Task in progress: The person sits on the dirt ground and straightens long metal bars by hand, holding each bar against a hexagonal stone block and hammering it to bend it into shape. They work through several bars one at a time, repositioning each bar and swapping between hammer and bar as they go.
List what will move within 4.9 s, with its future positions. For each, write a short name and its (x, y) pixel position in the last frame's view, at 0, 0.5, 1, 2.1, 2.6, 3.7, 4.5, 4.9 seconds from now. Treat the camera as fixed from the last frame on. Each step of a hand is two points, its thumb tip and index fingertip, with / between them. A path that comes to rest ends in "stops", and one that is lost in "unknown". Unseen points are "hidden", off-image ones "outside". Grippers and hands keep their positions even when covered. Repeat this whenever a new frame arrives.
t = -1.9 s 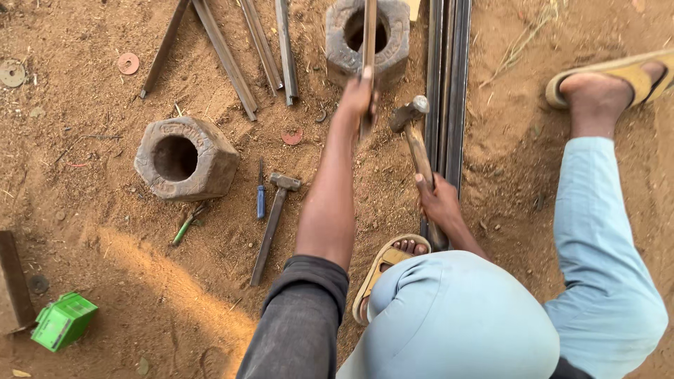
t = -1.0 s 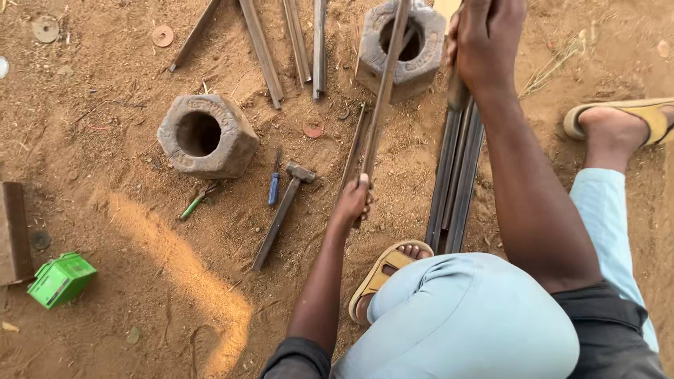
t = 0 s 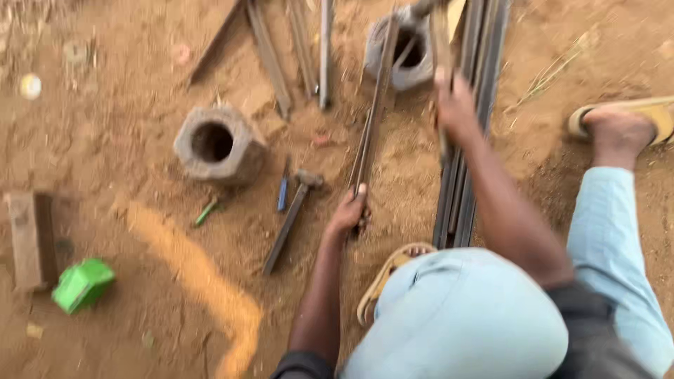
wooden-handled hammer: (442, 65) (440, 171) (440, 173) (446, 174) (432, 73) (449, 186) (445, 183) (451, 184)
rusty brown metal bar: (374, 118) (406, 73) (420, 29) (407, 58) (397, 95) (415, 64) (413, 23) (412, 59)
left hand: (365, 188)/(368, 199) (383, 105)/(405, 134) (418, 28)/(436, 32) (399, 103)/(403, 119) (386, 149)/(395, 165) (412, 102)/(425, 115) (415, 10)/(428, 29) (405, 89)/(412, 109)
right hand: (440, 76)/(439, 80) (434, 183)/(442, 191) (434, 188)/(442, 195) (442, 188)/(443, 197) (434, 75)/(446, 71) (442, 199)/(444, 209) (438, 200)/(446, 210) (446, 200)/(446, 210)

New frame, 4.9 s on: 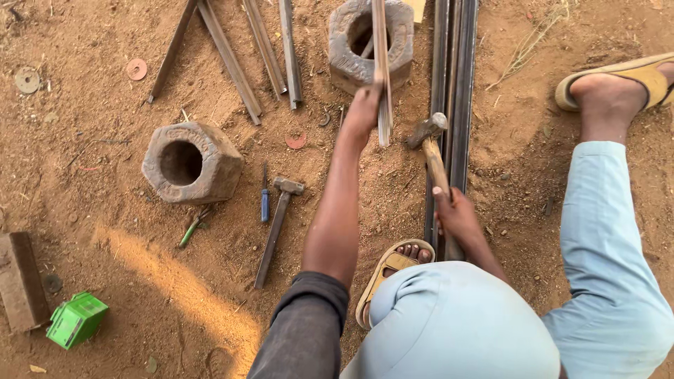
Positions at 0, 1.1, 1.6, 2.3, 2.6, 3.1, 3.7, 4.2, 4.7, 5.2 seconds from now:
wooden-handled hammer: (438, 174) (517, 187) (431, 177) (429, 179) (435, 150) (429, 21) (427, 25) (429, 173) (431, 181) (431, 186)
rusty brown metal bar: (381, 47) (390, 55) (403, 15) (379, 48) (369, 73) (364, 89) (358, 117) (331, 200) (334, 176) (334, 176)
grey metal bar: (290, 38) (290, 38) (290, 38) (290, 38) (290, 38) (290, 38) (290, 38) (290, 38) (290, 38) outside
left hand: (378, 80)/(388, 100) (312, 101)/(307, 98) (386, 31)/(400, 44) (366, 80)/(368, 92) (363, 131)/(372, 145) (362, 153)/(369, 162) (358, 179)/(365, 198) (324, 271)/(320, 274) (301, 74)/(286, 69) (294, 70)/(286, 66)
right hand: (435, 191)/(436, 200) (510, 192)/(507, 202) (429, 194)/(432, 203) (422, 199)/(425, 207) (434, 182)/(437, 183) (426, 44)/(424, 49) (423, 47)/(420, 61) (426, 191)/(429, 201) (429, 201)/(434, 211) (430, 206)/(431, 212)

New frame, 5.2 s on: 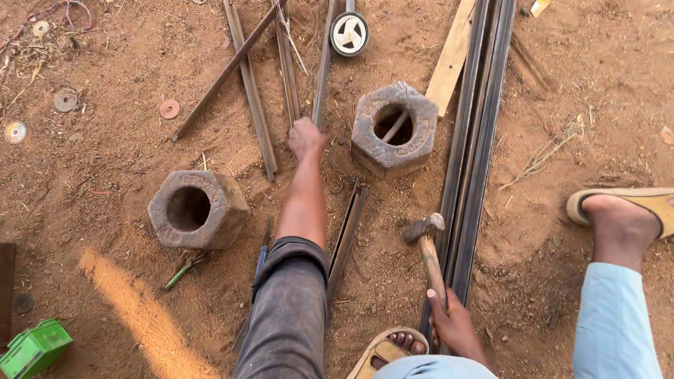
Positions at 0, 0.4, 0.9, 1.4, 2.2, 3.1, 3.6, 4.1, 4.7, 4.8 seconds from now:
wooden-handled hammer: (434, 272) (431, 266) (428, 257) (429, 262) (432, 266) (431, 261) (539, 187) (428, 110) (439, 151) (447, 181)
grey metal bar: (324, 65) (334, 78) (383, 114) (400, 88) (415, 78) (397, 133) (376, 209) (370, 205) (358, 201) (363, 193)
left hand: (318, 136)/(311, 131) (340, 119)/(338, 117) (371, 170)/(368, 167) (388, 116)/(398, 125) (412, 83)/(421, 88) (383, 198)/(369, 205) (356, 251)/(363, 281) (359, 244)/(363, 274) (355, 236)/(360, 266) (359, 229)/(362, 257)
right hand: (430, 294)/(431, 299) (426, 285)/(427, 290) (424, 277)/(425, 280) (423, 280)/(425, 286) (426, 286)/(426, 288) (426, 281)/(427, 290) (495, 225)/(510, 205) (425, 131)/(423, 136) (435, 161)/(429, 168) (443, 186)/(433, 195)

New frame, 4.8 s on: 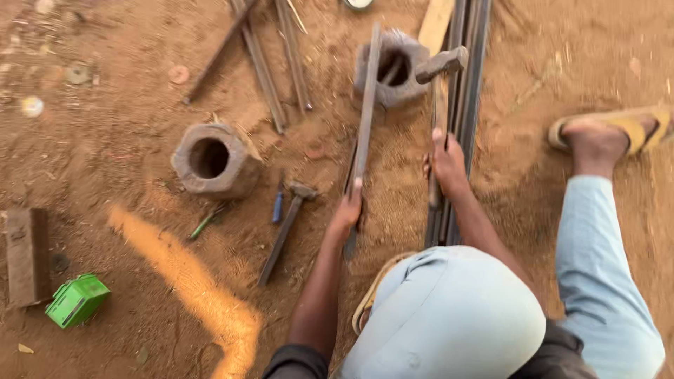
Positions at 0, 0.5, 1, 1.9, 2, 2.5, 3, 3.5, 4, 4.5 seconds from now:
wooden-handled hammer: (439, 121) (433, 188) (431, 188) (440, 167) (463, 134) (479, 111) (424, 74) (460, 32) (427, 117) (433, 182)
grey metal bar: (364, 135) (394, 60) (393, 43) (380, 139) (381, 139) (377, 140) (376, 140) (380, 144) (377, 142) (417, 50)
left hand: (362, 178)/(366, 205) (394, 76)/(405, 84) (396, 51)/(405, 54) (365, 197)/(372, 212) (364, 202)/(373, 220) (365, 197)/(374, 219) (366, 194)/(371, 220) (366, 200)/(374, 225) (368, 188)/(370, 214) (410, 78)/(423, 85)
right hand: (435, 125)/(427, 138) (425, 200)/(432, 213) (422, 201)/(429, 213) (437, 188)/(435, 195) (453, 164)/(450, 164) (469, 147)/(469, 142) (421, 79)/(426, 79) (450, 44)/(460, 21) (422, 126)/(423, 137) (426, 194)/(433, 202)

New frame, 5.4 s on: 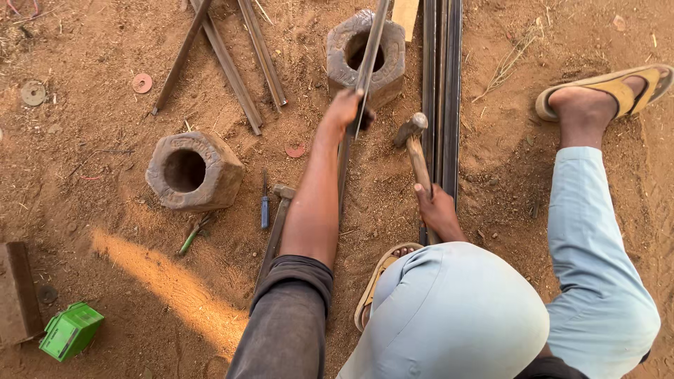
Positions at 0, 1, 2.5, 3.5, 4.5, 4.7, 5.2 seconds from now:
wooden-handled hammer: (421, 171) (450, 44) (417, 167) (427, 178) (493, 208) (483, 200) (407, 193)
grey metal bar: (371, 51) (368, 76) (378, 44) (373, 58) (360, 94) (371, 77) (375, 42)
left hand: (360, 89)/(367, 91) (365, 131)/(375, 142) (373, 55)/(392, 65) (367, 81)/(385, 90) (316, 72)/(304, 51) (296, 118)/(286, 109) (373, 64)/(392, 72)
right hand: (414, 186)/(420, 199) (446, 51)/(440, 54) (411, 175)/(423, 183) (426, 190)/(427, 203) (490, 212)/(484, 225) (480, 210)/(475, 221) (405, 208)/(418, 214)

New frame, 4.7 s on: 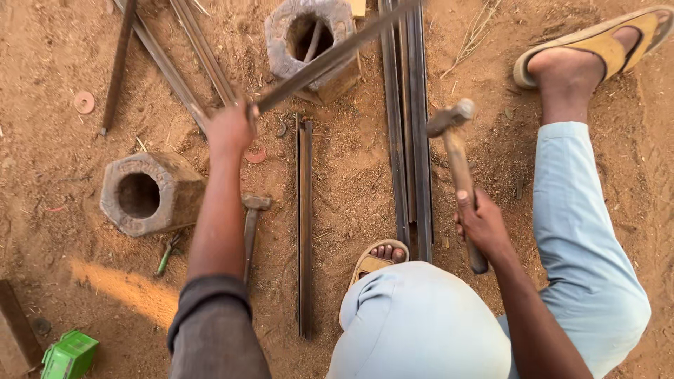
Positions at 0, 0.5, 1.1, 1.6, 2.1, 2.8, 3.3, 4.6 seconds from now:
wooden-handled hammer: (463, 181) (384, 180) (390, 177) (392, 178) (394, 178) (353, 51) outside (368, 30)
grey metal bar: (332, 55) (314, 22) (309, 6) (293, 6) (313, 57) (320, 70) (330, 83) (330, 101)
left hand: (256, 113)/(245, 104) (316, 48)/(339, 54) (296, 10)/(325, 18) (292, 3)/(315, 10) (324, 108)/(337, 119) (331, 123)/(344, 135) (336, 164)/(346, 173) (335, 181)/(346, 192)
right hand: (460, 193)/(457, 204) (384, 197)/(399, 200) (388, 196)/(398, 203) (390, 197)/(398, 203) (392, 195)/(395, 205) (349, 54)/(352, 61) (366, 30)/(367, 27) (366, 53)/(366, 62)

